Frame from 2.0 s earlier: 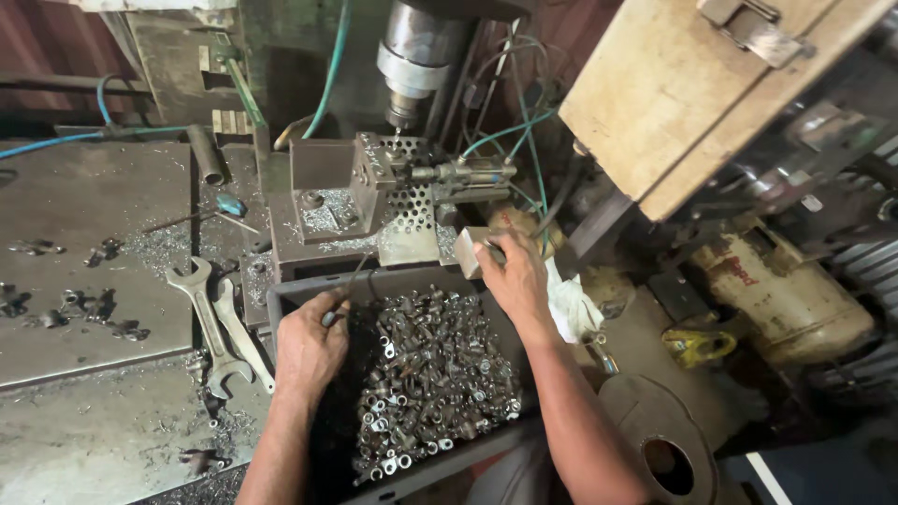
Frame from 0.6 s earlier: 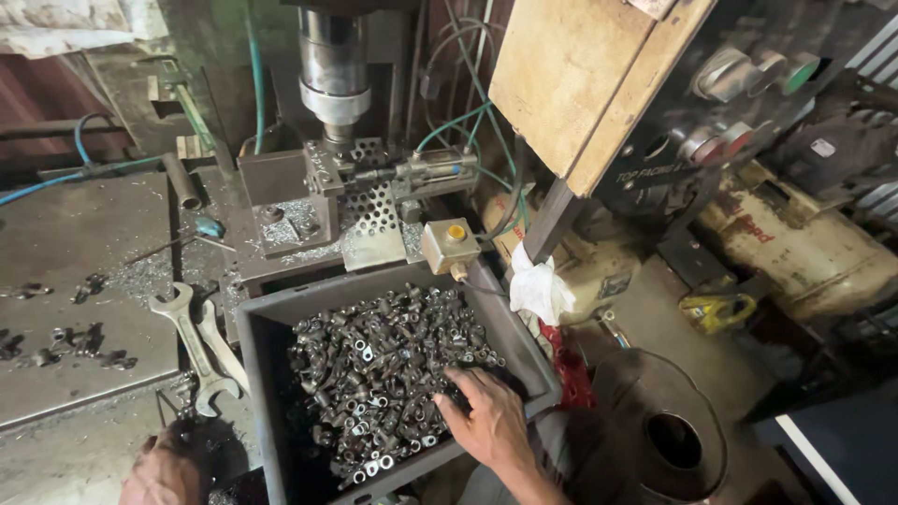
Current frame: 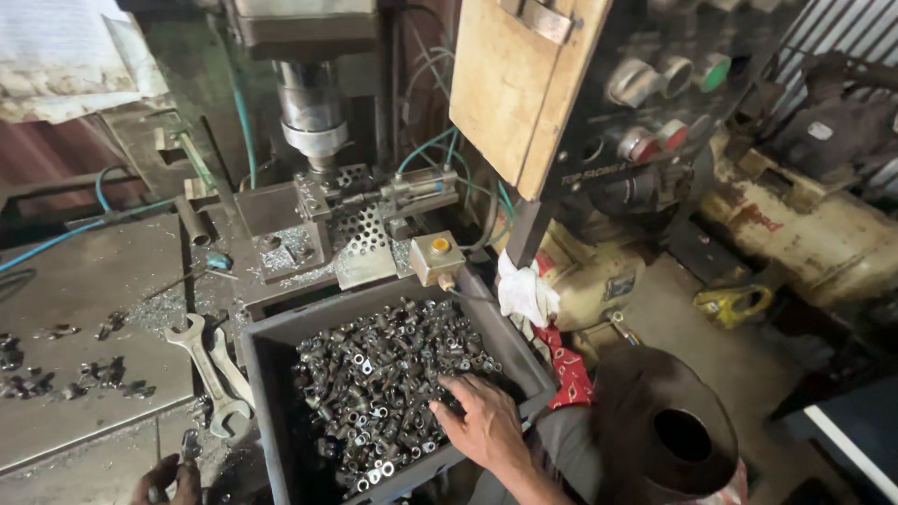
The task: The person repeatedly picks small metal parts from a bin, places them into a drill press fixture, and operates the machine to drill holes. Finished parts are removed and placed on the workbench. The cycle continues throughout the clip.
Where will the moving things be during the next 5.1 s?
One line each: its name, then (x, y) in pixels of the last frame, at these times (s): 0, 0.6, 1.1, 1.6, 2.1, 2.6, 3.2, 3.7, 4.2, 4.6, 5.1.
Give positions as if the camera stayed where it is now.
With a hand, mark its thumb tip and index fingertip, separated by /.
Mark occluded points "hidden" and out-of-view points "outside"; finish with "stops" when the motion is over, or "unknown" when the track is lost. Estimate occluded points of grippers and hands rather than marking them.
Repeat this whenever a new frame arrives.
thin screwdriver-like pick with teal handle: (157, 466) (428, 402) (409, 398) (410, 392) (373, 390) (311, 222) hidden hidden hidden (293, 338) (311, 349)
small metal rocker part: (446, 396) (450, 400) (448, 401) (507, 328) (491, 343) (472, 351) (474, 355) (473, 353) (473, 354) (473, 354) (394, 270)
left hand: (200, 455)/(184, 446) (426, 451)/(428, 405) (415, 460)/(414, 405) (408, 454)/(408, 393) (372, 398)/(379, 373) (292, 231)/(295, 231) (296, 225)/(291, 238) (308, 229)/(293, 234) (306, 229)/(303, 228) (306, 340)/(299, 331) (315, 355)/(312, 340)
right hand: (433, 404)/(442, 378) (444, 412)/(436, 402) (447, 407)/(440, 400) (504, 342)/(500, 326) (488, 351)/(485, 341) (477, 369)/(475, 358) (476, 372)/(474, 362) (477, 372)/(475, 361) (476, 371)/(474, 359) (480, 370)/(478, 360) (409, 276)/(404, 268)

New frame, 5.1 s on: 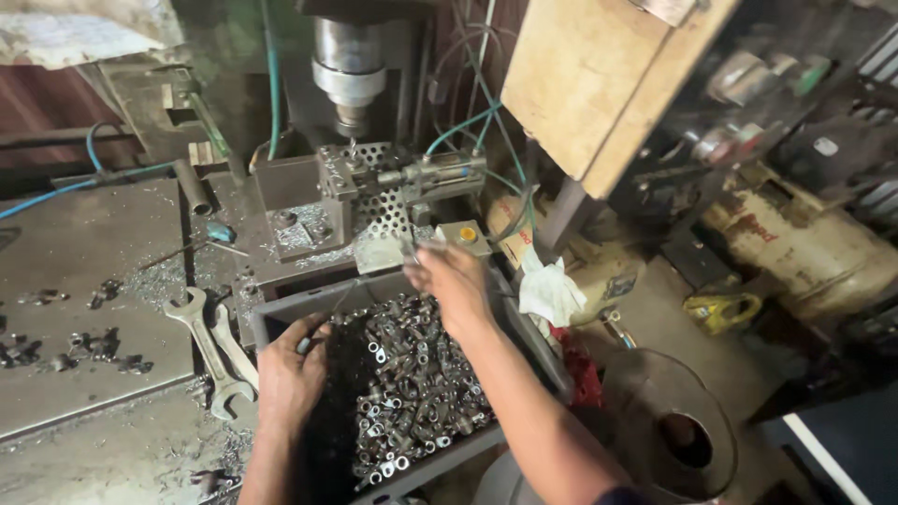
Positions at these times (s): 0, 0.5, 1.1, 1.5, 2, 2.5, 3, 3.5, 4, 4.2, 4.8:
thin screwdriver-like pick with teal handle: (320, 325) (333, 326) (331, 323) (324, 321) (221, 355) (168, 428) (175, 397) (190, 376) (177, 391) (160, 401) (438, 369)
small metal rocker part: (417, 250) (375, 188) (360, 175) stops
small metal rocker part: hidden hidden hidden hidden (485, 360) (491, 360) (489, 360) (483, 362) (480, 368) (478, 366) (457, 375)
left hand: (324, 332)/(321, 316) (335, 329)/(333, 315) (333, 328)/(329, 315) (325, 329)/(322, 312) (242, 346)/(238, 334) (190, 433)/(177, 428) (200, 416)/(182, 392) (208, 392)/(205, 383) (205, 398)/(196, 398) (195, 397)/(179, 395) (453, 385)/(443, 371)
right hand: (424, 257)/(419, 249) (386, 185)/(388, 184) (463, 246)/(471, 228) (472, 294)/(480, 262) (478, 371)/(487, 336) (485, 368)/(489, 340) (482, 368)/(486, 348) (475, 371)/(480, 348) (470, 373)/(474, 351) (470, 373)/(474, 351) (463, 394)/(456, 359)

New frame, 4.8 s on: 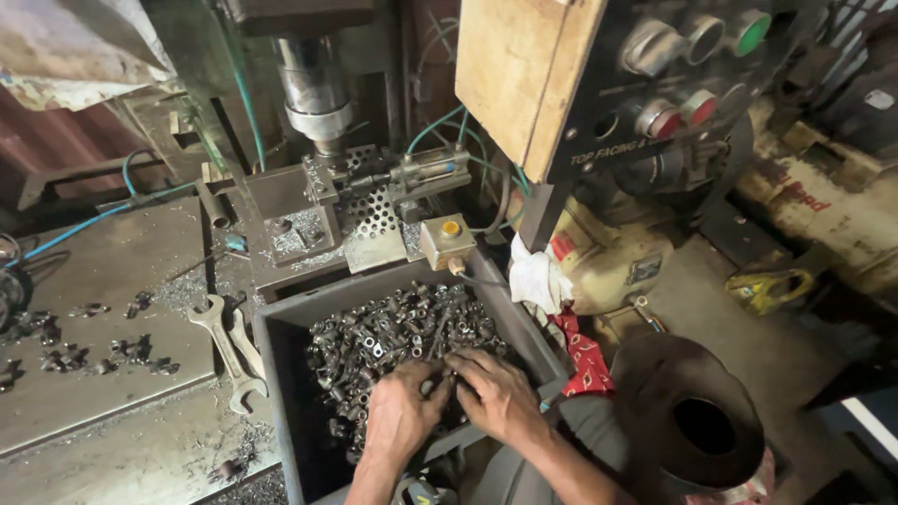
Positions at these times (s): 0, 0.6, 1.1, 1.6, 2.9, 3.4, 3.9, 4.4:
thin screwdriver-like pick with teal handle: (432, 365) (383, 348) (322, 197) (328, 195) (288, 258) (310, 332) (323, 329) (325, 326)
small metal rocker part: (452, 370) (468, 359) (513, 326) (510, 324) (512, 318) (494, 311) (374, 213) (366, 186)
left hand: (447, 380)/(438, 367) (393, 351)/(385, 331) (310, 213)/(308, 203) (312, 202)/(309, 204) (304, 261)/(302, 255) (318, 333)/(311, 320) (329, 329)/(322, 319) (329, 328)/(326, 318)
right hand: (459, 388)/(450, 354) (461, 371)/(462, 353) (500, 341)/(502, 324) (500, 344)/(500, 326) (508, 337)/(509, 326) (506, 316)/(505, 308) (388, 209)/(391, 207) (377, 185)/(381, 185)

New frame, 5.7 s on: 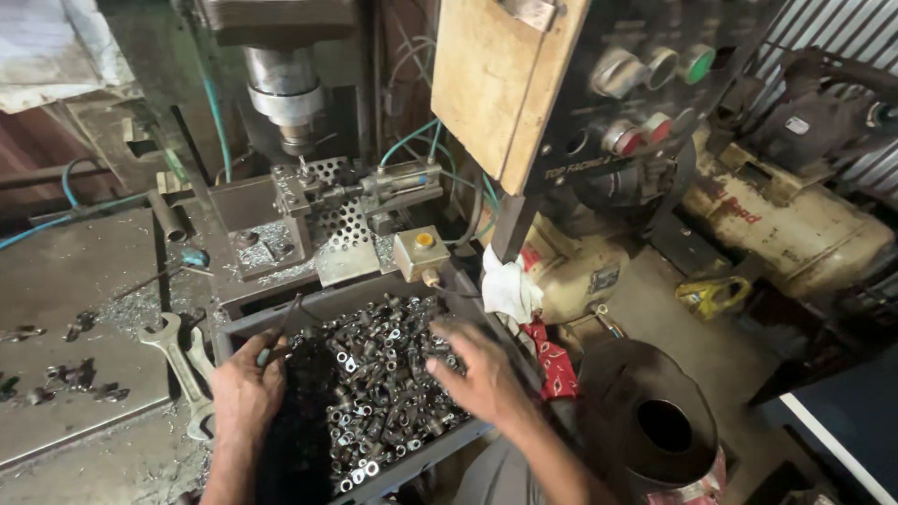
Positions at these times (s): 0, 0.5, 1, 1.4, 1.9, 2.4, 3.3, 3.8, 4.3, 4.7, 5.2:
thin screwdriver-like pick with teal handle: (275, 341) (190, 380) (169, 425) (153, 460) (145, 468) (148, 494) (159, 489) (422, 359) (289, 269) hidden hidden
small metal rocker part: hidden (442, 384) (441, 383) (438, 385) (436, 382) (436, 383) (440, 382) (449, 357) (441, 360) (428, 363) (428, 364)
left hand: (279, 349)/(274, 332) (205, 350)/(188, 342) (212, 418)/(195, 401) (178, 473)/(161, 447) (162, 468)/(148, 459) outside/(148, 492) (204, 453)/(189, 441) (435, 370)/(431, 357) (290, 269)/(288, 257) (277, 214)/(269, 227) (279, 218)/(274, 221)
right hand: (430, 363)/(435, 324) (423, 395)/(423, 370) (425, 394)/(428, 372) (435, 388)/(437, 365) (442, 379)/(443, 357) (441, 378)/(443, 357) (427, 389)/(428, 368) (440, 381)/(433, 341) (427, 383)/(426, 363) (431, 380)/(423, 366) (431, 380)/(426, 373)

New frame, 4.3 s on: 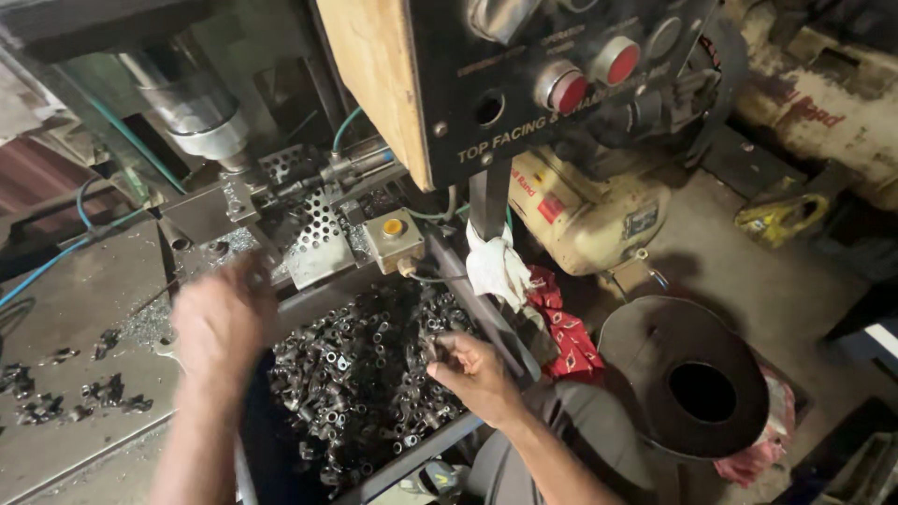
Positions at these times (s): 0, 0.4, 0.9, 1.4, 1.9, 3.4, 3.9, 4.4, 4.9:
thin screwdriver-like pick with teal handle: (258, 274) hidden hidden hidden (255, 354) (265, 349) (274, 345) (301, 345) hidden
small metal rocker part: (432, 351) (417, 357) (414, 359) (414, 355) (416, 358) (254, 190) stops
left hand: (258, 275)/(256, 261) (228, 219)/(226, 234) (233, 223)/(232, 225) (236, 219)/(231, 227) (267, 351)/(264, 336) (268, 352)/(266, 338) (275, 352)/(271, 341) (302, 357)/(300, 344) (297, 373)/(299, 353)
right hand: (430, 370)/(428, 348) (432, 368)/(424, 353) (431, 368)/(425, 361) (432, 368)/(428, 360) (436, 366)/(434, 358) (382, 226)/(386, 207) (398, 272)/(404, 245) (383, 407)/(385, 382) (388, 411)/(387, 386)

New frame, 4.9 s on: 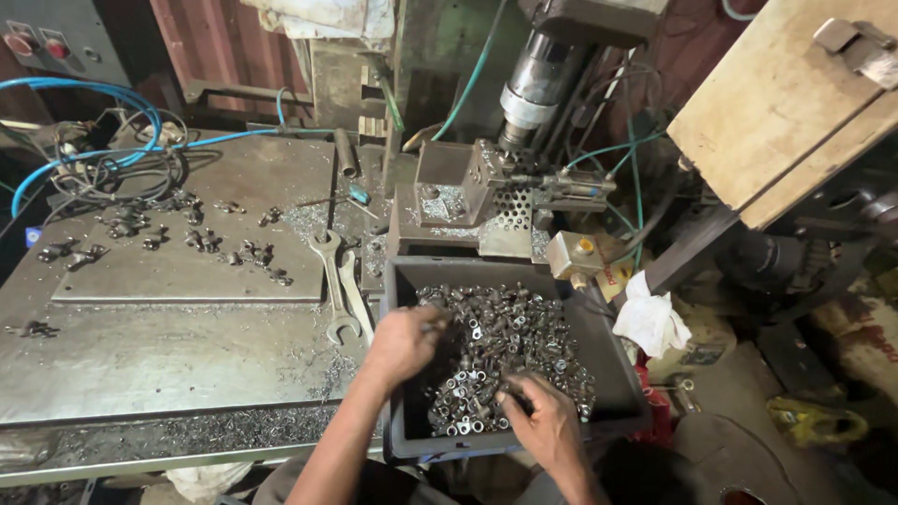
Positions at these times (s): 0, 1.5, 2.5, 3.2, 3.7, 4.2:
thin screwdriver-like pick with teal handle: hidden (301, 313) (300, 336) (423, 369) (450, 321) hidden
small metal rocker part: (512, 393) (516, 406) (490, 404) (502, 389) (487, 390) (487, 387)
left hand: (435, 326)/(442, 311) (312, 332)/(309, 317) (300, 345)/(305, 345) (439, 377)/(432, 366) (469, 325)/(462, 308) (470, 181)/(466, 183)
right hand: (502, 396)/(507, 376) (504, 404)/(512, 387) (483, 406)/(491, 387) (491, 405)/(501, 364) (484, 401)/(492, 386) (498, 394)/(495, 392)

